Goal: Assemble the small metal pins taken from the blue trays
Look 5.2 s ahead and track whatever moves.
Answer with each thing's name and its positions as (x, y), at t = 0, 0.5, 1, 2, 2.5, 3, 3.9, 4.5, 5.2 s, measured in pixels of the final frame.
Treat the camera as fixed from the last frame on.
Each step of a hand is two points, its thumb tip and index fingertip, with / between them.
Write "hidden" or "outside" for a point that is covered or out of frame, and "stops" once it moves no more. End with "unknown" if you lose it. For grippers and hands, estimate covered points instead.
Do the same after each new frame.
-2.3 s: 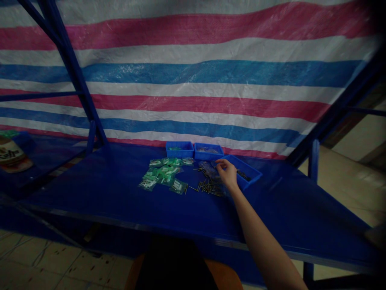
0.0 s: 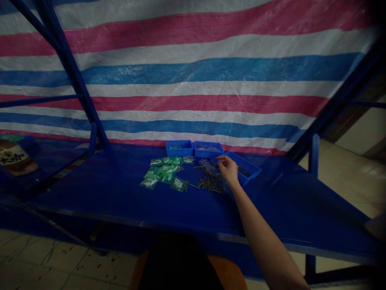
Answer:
smartphone: hidden hidden (89, 231) (118, 195) (124, 192) stops
white charging cable: hidden hidden outside (109, 251) (123, 237) stops
right hand: (219, 162)/(216, 159) (217, 163)/(214, 161) (214, 165)/(212, 162) (214, 166)/(212, 163) (215, 165)/(212, 162) (213, 166)/(212, 163) (213, 167)/(211, 163) (213, 167)/(212, 163) (210, 165)/(208, 163)

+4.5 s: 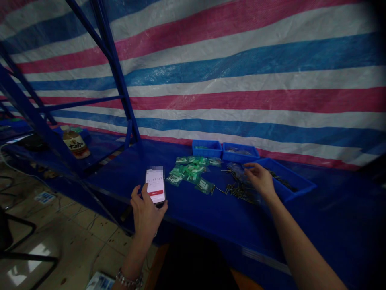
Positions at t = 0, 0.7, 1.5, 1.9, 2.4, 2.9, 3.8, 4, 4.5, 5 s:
small green plastic packet: (205, 187) (205, 187) (213, 175) (220, 168) (217, 171) (222, 166) stops
left hand: (164, 201)/(147, 185) (192, 172)/(187, 162) (205, 162)/(206, 163) (219, 170)/(216, 173) (219, 170)/(216, 169) (217, 166)/(218, 176) (219, 170)/(216, 172) (218, 170)/(214, 172) (220, 171)/(218, 171) (219, 168)/(217, 167)
right hand: (245, 170)/(244, 166) (242, 169)/(240, 166) (219, 176)/(215, 174) (228, 170)/(227, 169) (220, 175)/(220, 176) (226, 169)/(226, 171) (229, 173)/(224, 162) (228, 172)/(227, 160) (224, 172)/(224, 174) (227, 169)/(227, 173)

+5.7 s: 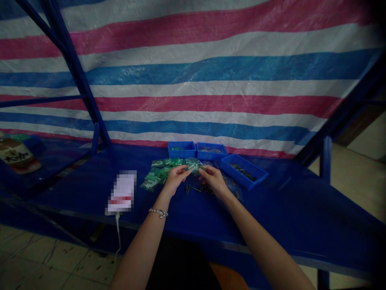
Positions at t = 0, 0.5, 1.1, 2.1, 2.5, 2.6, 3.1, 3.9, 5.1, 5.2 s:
left hand: (192, 171)/(190, 168) (190, 169)/(189, 167) (188, 168)/(187, 163) (190, 173)/(188, 164) (182, 171)/(180, 164) (181, 172)/(180, 164) (182, 173)/(183, 166) (187, 167)/(189, 172) (190, 170)/(192, 174) (192, 172)/(192, 175)
right hand: (199, 171)/(199, 171) (200, 169)/(199, 172) (199, 171)/(197, 168) (198, 172)/(198, 171) (201, 166)/(201, 170) (198, 161)/(199, 166) (196, 146)/(196, 145) (220, 175)/(216, 167) (223, 173)/(222, 172) (216, 167)/(217, 166)

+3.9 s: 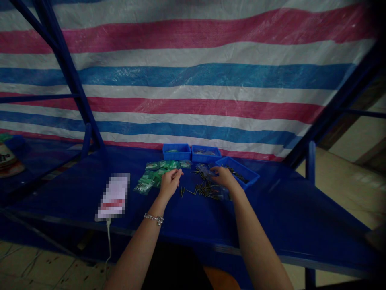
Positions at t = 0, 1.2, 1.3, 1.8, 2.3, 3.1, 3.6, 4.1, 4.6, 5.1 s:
small clear plastic bag: (209, 172) (212, 176) (206, 172) (191, 176) (191, 179) stops
left hand: (182, 170)/(184, 175) (185, 173)/(186, 177) (187, 175)/(187, 178) (189, 177)/(189, 176) (190, 179)/(188, 178) (189, 176)/(188, 176) stops
right hand: (214, 178)/(211, 170) (217, 176)/(216, 175) (210, 170)/(211, 169) (192, 176)/(191, 170) (191, 177)/(191, 172) (191, 175)/(192, 176) stops

